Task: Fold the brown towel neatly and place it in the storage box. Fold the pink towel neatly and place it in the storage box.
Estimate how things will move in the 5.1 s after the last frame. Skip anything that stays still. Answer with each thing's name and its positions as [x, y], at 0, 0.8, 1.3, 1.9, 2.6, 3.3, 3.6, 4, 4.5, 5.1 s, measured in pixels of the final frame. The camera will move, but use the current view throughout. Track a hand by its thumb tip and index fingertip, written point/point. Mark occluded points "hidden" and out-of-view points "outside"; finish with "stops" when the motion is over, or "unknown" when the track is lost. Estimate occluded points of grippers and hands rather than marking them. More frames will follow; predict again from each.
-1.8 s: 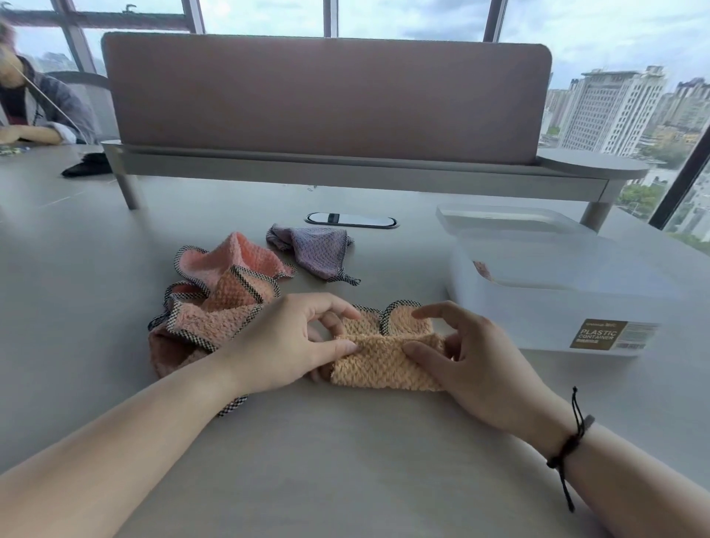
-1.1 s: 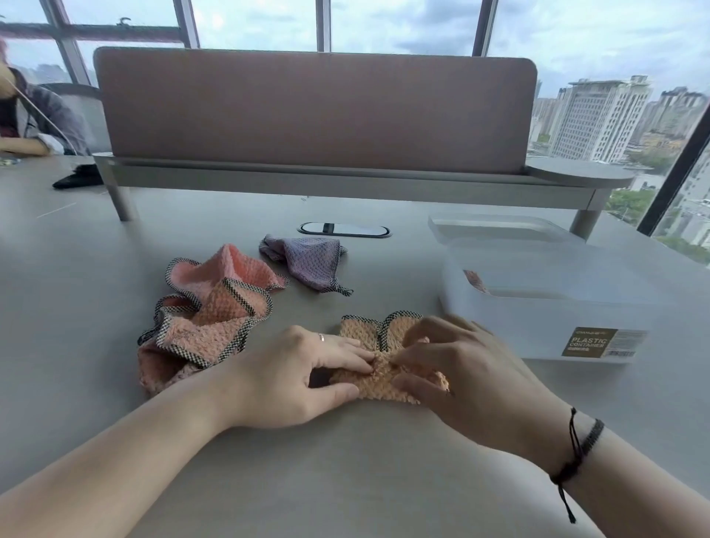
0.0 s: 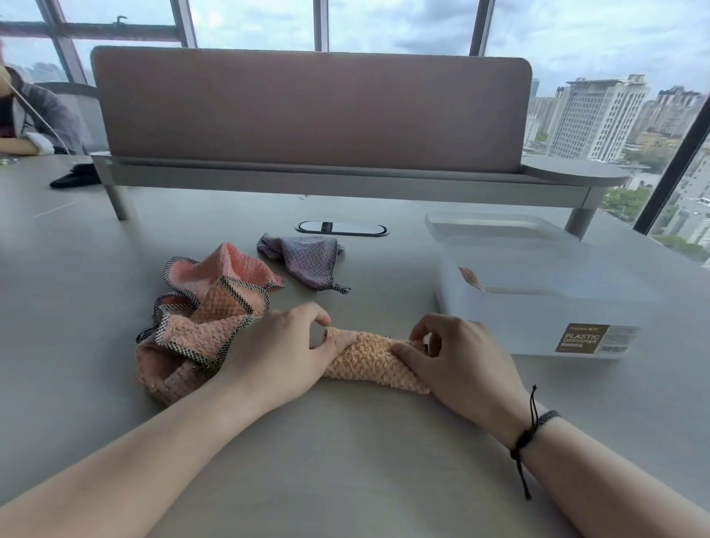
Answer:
light brown towel: [374, 361] [364, 368] [369, 373] [454, 330] [496, 280] stops
pink towel with checkered trim: [200, 337] [200, 337] [200, 337] [200, 337] [200, 337] [200, 337] [183, 330] [285, 394] [331, 364] [306, 431]
left hand: [356, 332]/[330, 320] [366, 349]/[349, 291] [375, 352]/[360, 298] [412, 287]/[421, 304] [416, 288]/[429, 305] [323, 295]/[316, 284] [264, 318]/[244, 293] [339, 350]/[339, 328] [290, 333]/[308, 313] [267, 346]/[283, 312]
right hand: [392, 340]/[413, 344] [371, 362]/[403, 364] [382, 366]/[376, 326] [465, 316]/[451, 302] [521, 291]/[503, 286] [332, 338]/[334, 327] [331, 363]/[332, 337] [317, 374]/[337, 304] [378, 306]/[399, 309] [395, 327]/[403, 330]

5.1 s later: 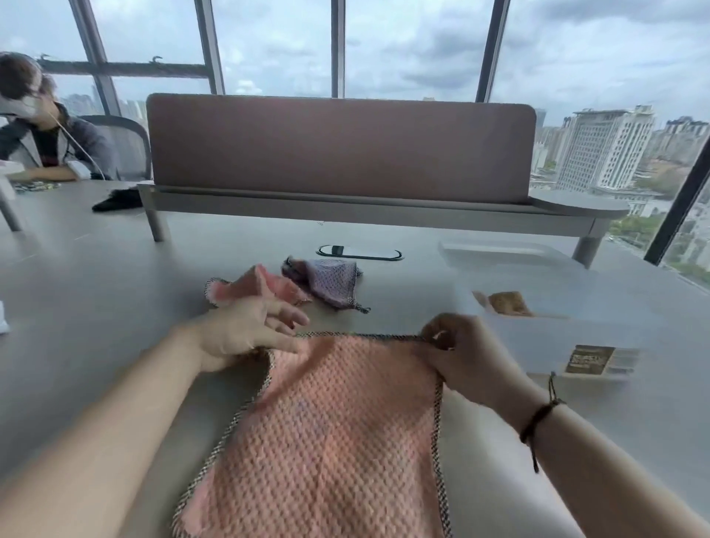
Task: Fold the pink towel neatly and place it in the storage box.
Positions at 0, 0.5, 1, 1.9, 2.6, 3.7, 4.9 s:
pink towel with checkered trim: [333, 438] [348, 426] [346, 400] [345, 416] [355, 412] [363, 393] [361, 368]
left hand: [303, 358]/[312, 329] [274, 348]/[276, 329] [272, 313]/[271, 304] [291, 348]/[293, 336] [365, 419]/[369, 344] [367, 461]/[347, 417] [316, 361]/[316, 356]
right hand: [413, 345]/[421, 348] [410, 337]/[407, 337] [433, 327]/[435, 341] [419, 380]/[441, 387] [363, 417]/[368, 345] [368, 425]/[382, 424] [425, 377]/[412, 379]

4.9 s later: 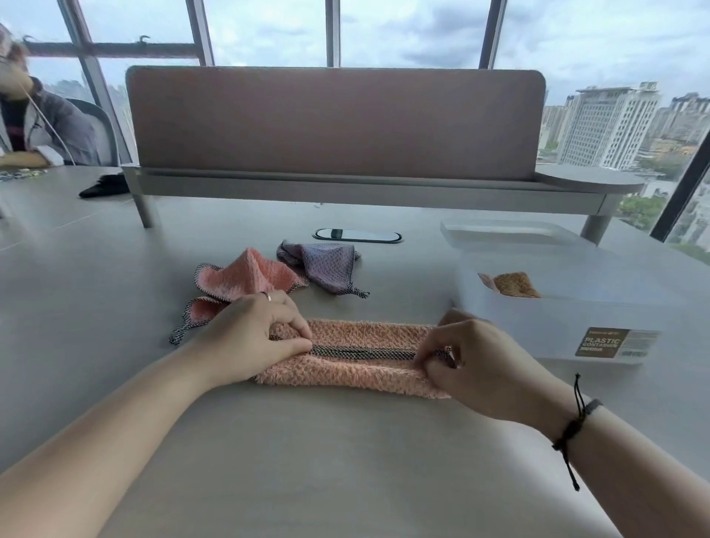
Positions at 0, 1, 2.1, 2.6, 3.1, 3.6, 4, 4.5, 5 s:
pink towel with checkered trim: [361, 355] [384, 413] [378, 393] [376, 388] [375, 375] [375, 375] [374, 376] [374, 365] [371, 364]
left hand: [313, 348]/[313, 343] [378, 389]/[378, 329] [361, 455]/[370, 325] [363, 431]/[344, 401] [385, 503]/[399, 445] [383, 499]/[372, 434] [343, 405]/[365, 381] [345, 373]/[358, 357] [350, 370]/[358, 362]
right hand: [429, 363]/[414, 365] [373, 400]/[373, 361] [383, 431]/[374, 321] [419, 536]/[395, 471] [408, 504]/[395, 462] [417, 430]/[408, 431] [396, 458]/[387, 412] [386, 386]/[401, 389] [376, 377]/[393, 372]

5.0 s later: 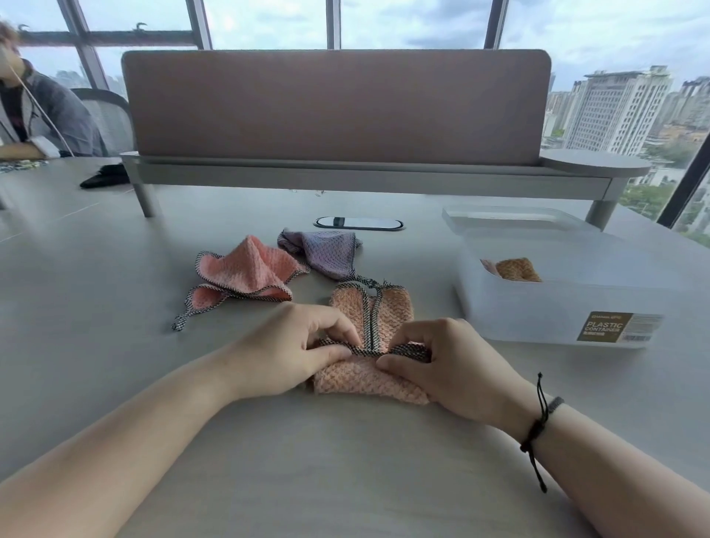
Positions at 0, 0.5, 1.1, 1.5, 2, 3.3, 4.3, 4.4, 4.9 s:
pink towel with checkered trim: [372, 348] [372, 348] [379, 348] [383, 342] [379, 334] [381, 344] [381, 346] [383, 346] [388, 348]
left hand: [351, 355]/[358, 346] [363, 379]/[359, 351] [363, 395]/[365, 352] [342, 369]/[365, 348] [352, 329]/[360, 319] [352, 335]/[354, 325] [365, 347]/[369, 335] [371, 372]/[389, 350] [361, 382]/[393, 351]
right hand: [376, 361]/[393, 356] [379, 355]/[417, 335] [379, 402]/[373, 365] [383, 381]/[378, 356] [413, 352]/[397, 331] [403, 336]/[417, 338] [388, 342]/[414, 332] [387, 342]/[415, 333] [385, 389]/[385, 347]

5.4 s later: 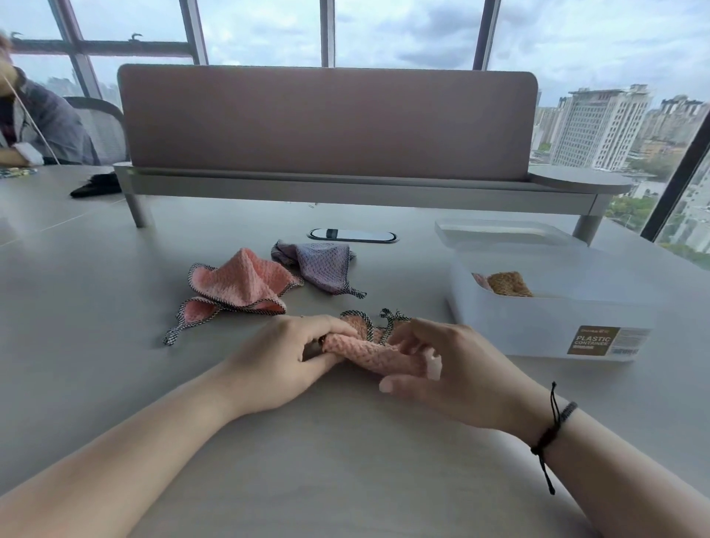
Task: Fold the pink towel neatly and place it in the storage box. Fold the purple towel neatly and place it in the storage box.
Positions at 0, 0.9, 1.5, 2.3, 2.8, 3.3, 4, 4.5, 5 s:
pink towel with checkered trim: [377, 352] [376, 354] [369, 368] [395, 349] [551, 341] [576, 275] [552, 286] stops
left hand: [342, 357]/[358, 333] [359, 336]/[319, 339] [377, 356]/[347, 305] [402, 354]/[390, 294] [559, 324]/[533, 271] [507, 306]/[508, 294] [508, 307]/[513, 297] [424, 300]/[439, 288] [355, 310]/[349, 294]
right hand: [383, 383]/[386, 342] [394, 336]/[419, 342] [369, 375]/[423, 385] [404, 338]/[424, 330] [565, 333]/[567, 290] [598, 255]/[564, 248] [578, 276]/[577, 276] [415, 278]/[405, 257] [365, 342]/[358, 317]

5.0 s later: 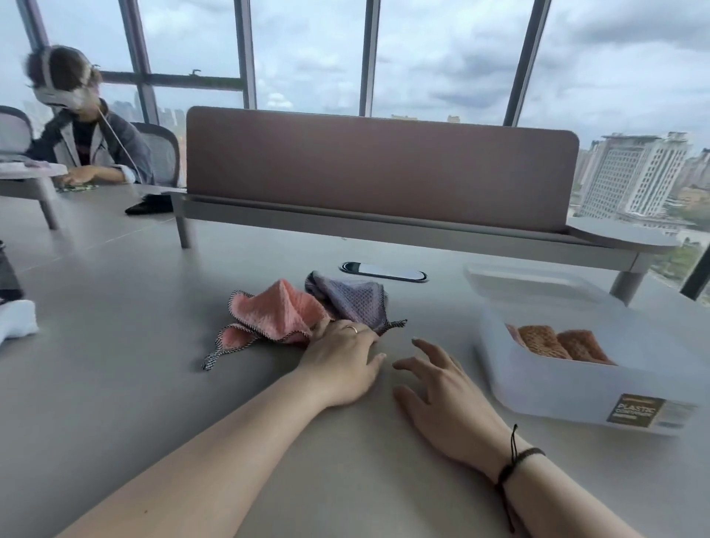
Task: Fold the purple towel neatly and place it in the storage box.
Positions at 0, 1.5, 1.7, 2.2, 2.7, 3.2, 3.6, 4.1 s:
purple towel: [354, 304] [394, 410] [388, 397] [498, 372] [399, 450] [389, 453] [390, 471] [389, 475]
left hand: [386, 352]/[380, 334] [401, 311]/[405, 318] [362, 288]/[362, 286] unknown
right hand: [396, 387]/[389, 361] [423, 400]/[438, 404] [433, 386]/[443, 394] [701, 322]/[691, 336] [468, 341]/[483, 350] [464, 379]/[454, 378] [471, 392]/[476, 411] [461, 431]/[467, 436]

